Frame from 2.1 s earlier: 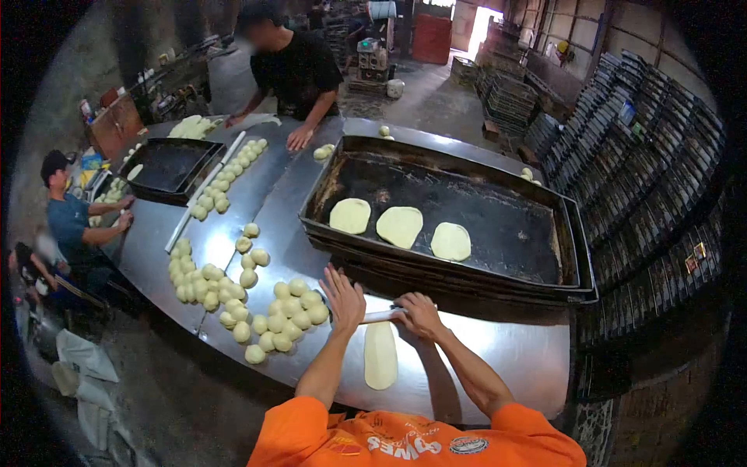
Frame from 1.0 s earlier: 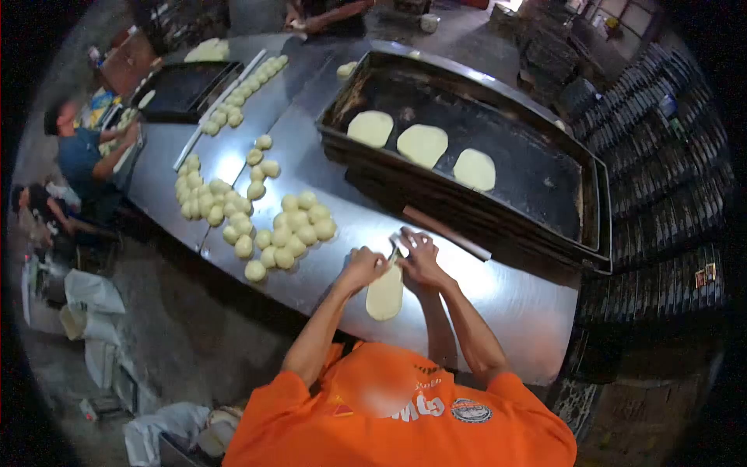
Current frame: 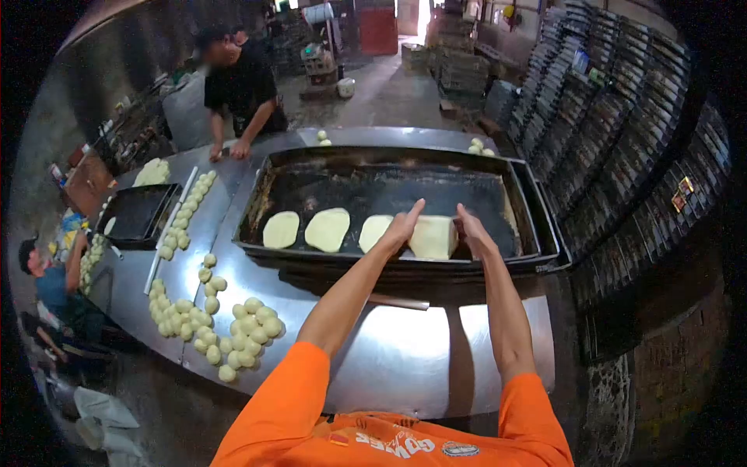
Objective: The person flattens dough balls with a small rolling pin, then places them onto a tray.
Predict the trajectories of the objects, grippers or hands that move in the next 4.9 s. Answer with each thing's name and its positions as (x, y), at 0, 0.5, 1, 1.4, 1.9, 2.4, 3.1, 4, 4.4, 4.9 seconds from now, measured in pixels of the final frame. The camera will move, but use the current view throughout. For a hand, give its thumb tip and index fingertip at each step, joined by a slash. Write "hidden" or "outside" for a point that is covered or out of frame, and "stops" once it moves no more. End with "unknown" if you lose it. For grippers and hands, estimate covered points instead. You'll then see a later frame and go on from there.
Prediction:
small white rolling pin: (394, 301) (382, 303) (369, 332) (363, 341) (342, 353) (344, 364) (347, 365) (341, 324) (357, 386) (407, 299)
pale dough piece: (228, 374) (228, 374) (276, 370) (331, 369) (328, 364) (328, 364) (328, 364) (328, 364) (328, 364) (337, 365)
left hand: (421, 202)/(419, 217) (285, 360)/(285, 358) (279, 373)/(273, 365) (329, 379)/(319, 360) (320, 336)/(317, 326) (320, 353)/(312, 336) (320, 339)/(310, 323) (307, 295)/(297, 286) (332, 384)/(321, 364) (338, 349)/(327, 346)
right hand: (460, 204)/(451, 217) (387, 315)/(385, 303) (381, 341)/(380, 329) (355, 363)/(349, 347) (381, 357)/(373, 344) (361, 359)/(359, 347) (363, 369)/(361, 357) (345, 329)/(349, 321) (377, 390)/(368, 379) (368, 345)/(364, 324)

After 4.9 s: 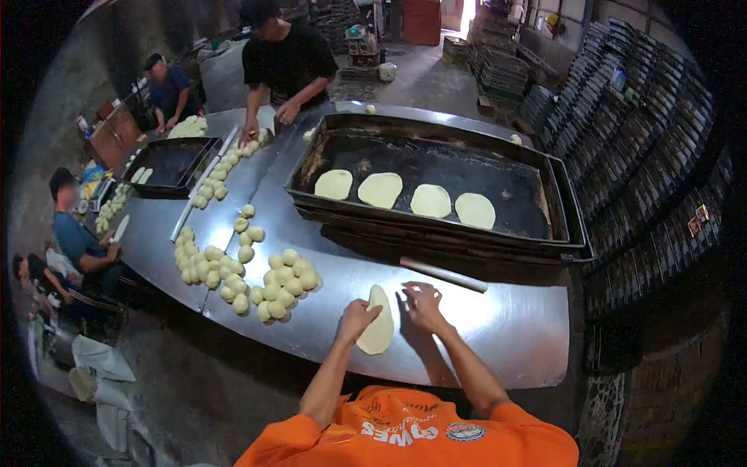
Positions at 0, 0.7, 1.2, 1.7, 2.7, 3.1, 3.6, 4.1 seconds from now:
small white rolling pin: (444, 274) (444, 274) (444, 274) (442, 267) (402, 283) stops
pale dough piece: (376, 320) (503, 232) (524, 225) stops
pale dough piece: (264, 312) (264, 312) (264, 312) (264, 312) (236, 299) (338, 315) (389, 330) (361, 321)
left hand: (375, 307)/(362, 305) (492, 209)/(493, 216) (520, 198)/(505, 207) (338, 350)/(325, 330) (228, 296)/(226, 301) (324, 306)/(325, 300) (387, 334)/(377, 306) (365, 323)/(358, 304)
right hand: (404, 307)/(402, 286) (535, 228)/(521, 230) (537, 200)/(538, 205) (457, 277)/(457, 267) (408, 289)/(406, 277) stops

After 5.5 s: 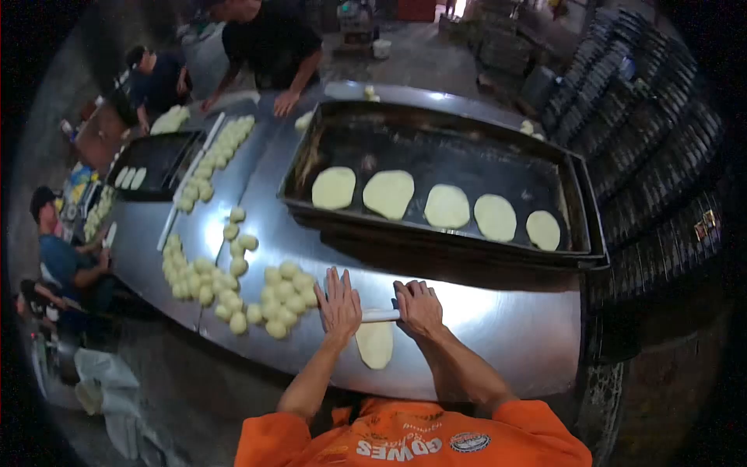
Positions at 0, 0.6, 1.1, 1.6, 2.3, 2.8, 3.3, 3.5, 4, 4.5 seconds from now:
small white rolling pin: (379, 315) (383, 337) (382, 311) (379, 309) (453, 297) (458, 277) hidden hidden hidden (452, 274)
pale dough piece: (375, 341) (375, 341) (375, 341) (375, 341) (377, 342) (374, 347) (342, 146) (349, 135) stops
left hand: (356, 291)/(345, 272) (357, 303)/(344, 287) (353, 286)/(341, 270) (347, 270)/(334, 257) (375, 324)/(360, 309) (353, 327)/(363, 331) (312, 105)/(330, 133) (330, 101)/(338, 128) (278, 187)/(287, 182) (310, 290)/(318, 286)
right hand: (401, 297)/(398, 285) (398, 341)/(400, 329) (392, 295)/(395, 289) (391, 313)/(394, 302) (455, 307)/(459, 286) (388, 324)/(386, 329) (383, 118)/(365, 140) (378, 104)/(364, 123) (410, 195)/(407, 180) (452, 284)/(451, 271)

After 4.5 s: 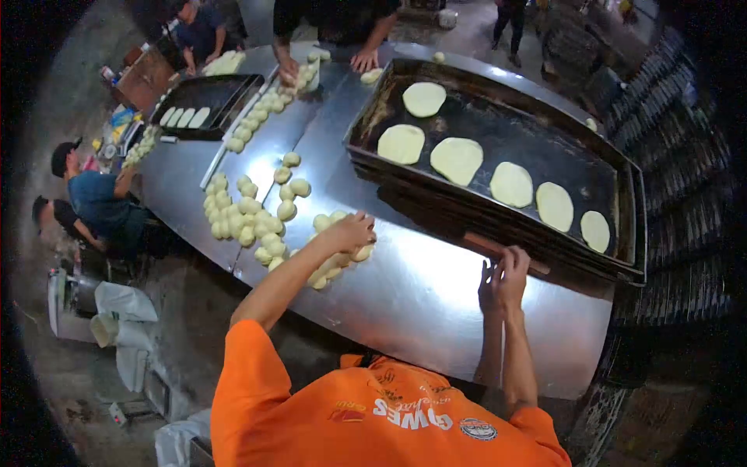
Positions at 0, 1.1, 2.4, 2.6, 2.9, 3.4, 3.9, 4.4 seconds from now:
small white rolling pin: (505, 253) (495, 285) (425, 277) (426, 275) (411, 345) (419, 258) (468, 247) (468, 247)
pale dough piece: (362, 249) (412, 308) (411, 306) (411, 306) (411, 306) (411, 306) (410, 310) (439, 280)
left hand: (360, 244)/(368, 241) (406, 326)/(404, 309) (408, 239)/(398, 218) (409, 229)/(399, 212) (388, 326)/(384, 304) (395, 217)/(390, 207) (415, 288)/(406, 275) (416, 252)/(420, 251)
right hand: (503, 263)/(505, 250) (419, 324)/(420, 309) (447, 253)/(448, 247) (443, 288)/(448, 277) (434, 355)/(433, 340) (442, 256)/(443, 249) (432, 288)/(434, 265) (469, 261)/(460, 263)

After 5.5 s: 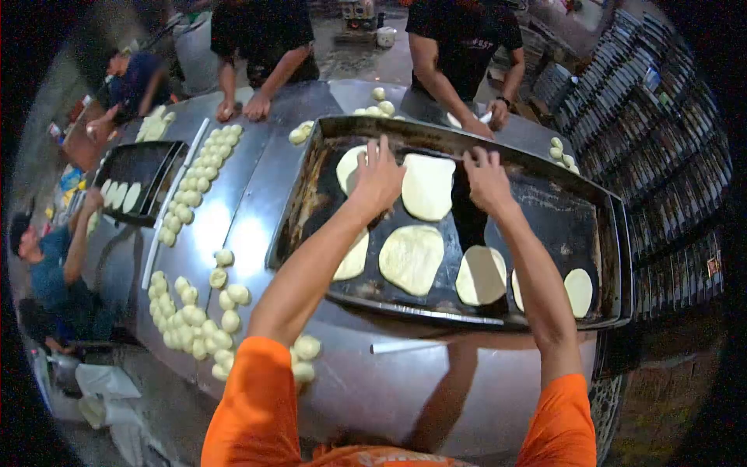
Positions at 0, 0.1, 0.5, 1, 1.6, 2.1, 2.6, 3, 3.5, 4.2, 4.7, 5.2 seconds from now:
small white rolling pin: (434, 343) (434, 343) (428, 348) (438, 390) (465, 388) (420, 407) (412, 392) (403, 355) (416, 420) (491, 344) stops
pale dough piece: (307, 347) (307, 347) (307, 347) (348, 367) (410, 422) (411, 424) (411, 424) (411, 424) (411, 424) (406, 408) (461, 395) (492, 202)
left hand: (402, 170)/(390, 151) (399, 188)/(388, 164) (331, 387)/(324, 371) (361, 369)/(353, 357) (404, 427)/(402, 413) (398, 397)/(392, 383) (387, 377)/(378, 356) (374, 319)/(355, 304) (390, 425)/(381, 406) (402, 396)/(399, 387) (417, 376)/(434, 348) (489, 161)/(488, 177)
right hand: (477, 176)/(463, 154) (481, 190)/(472, 160) (449, 359)/(449, 341) (450, 394)/(448, 383) (416, 426)/(411, 411) (442, 411)/(439, 401) (433, 387)/(435, 375) (429, 356)/(430, 350) (436, 429)/(439, 419) (414, 375)/(413, 354) (515, 366)/(497, 365) (512, 158)/(496, 179)

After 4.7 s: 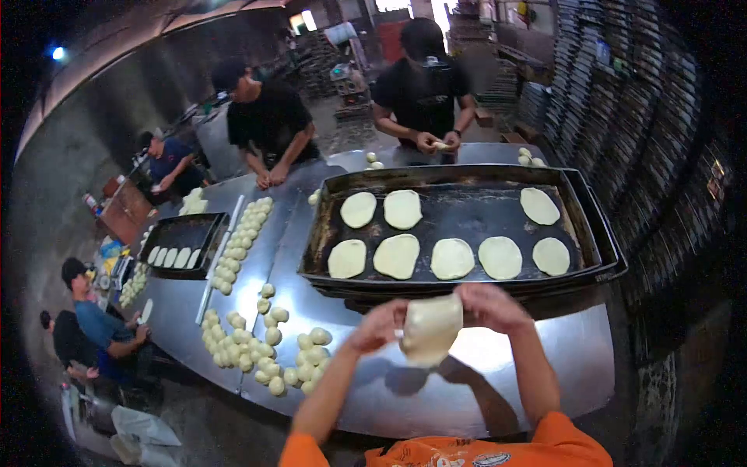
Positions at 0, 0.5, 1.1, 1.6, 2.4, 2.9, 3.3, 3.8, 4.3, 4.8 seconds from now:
small white rolling pin: (486, 322) (486, 322) (478, 320) (485, 325) (478, 362) (418, 395) (413, 395) (401, 354) (422, 418) (472, 328)
pale dough piece: (431, 328) (450, 206) stops
pale dough piece: (311, 388) (311, 388) (311, 388) (332, 395) (411, 397) (408, 394) stops
left hand: (395, 317)/(414, 306) (433, 176)/(443, 190) (378, 387)/(372, 379) (342, 395)/(328, 395) (402, 408)/(398, 398) (393, 382)/(389, 369) (388, 390)/(383, 374) (374, 324)/(359, 313) (398, 415)/(386, 400) (401, 384)/(390, 372)
right hand: (465, 294)/(454, 300) (459, 171)/(455, 191) (495, 325)/(490, 314) (492, 330)/(493, 319) (431, 404)/(424, 394) (441, 397)/(434, 387) (433, 390)/(429, 380) (417, 345)/(417, 339) (443, 419)/(436, 407) (459, 364)/(458, 346)

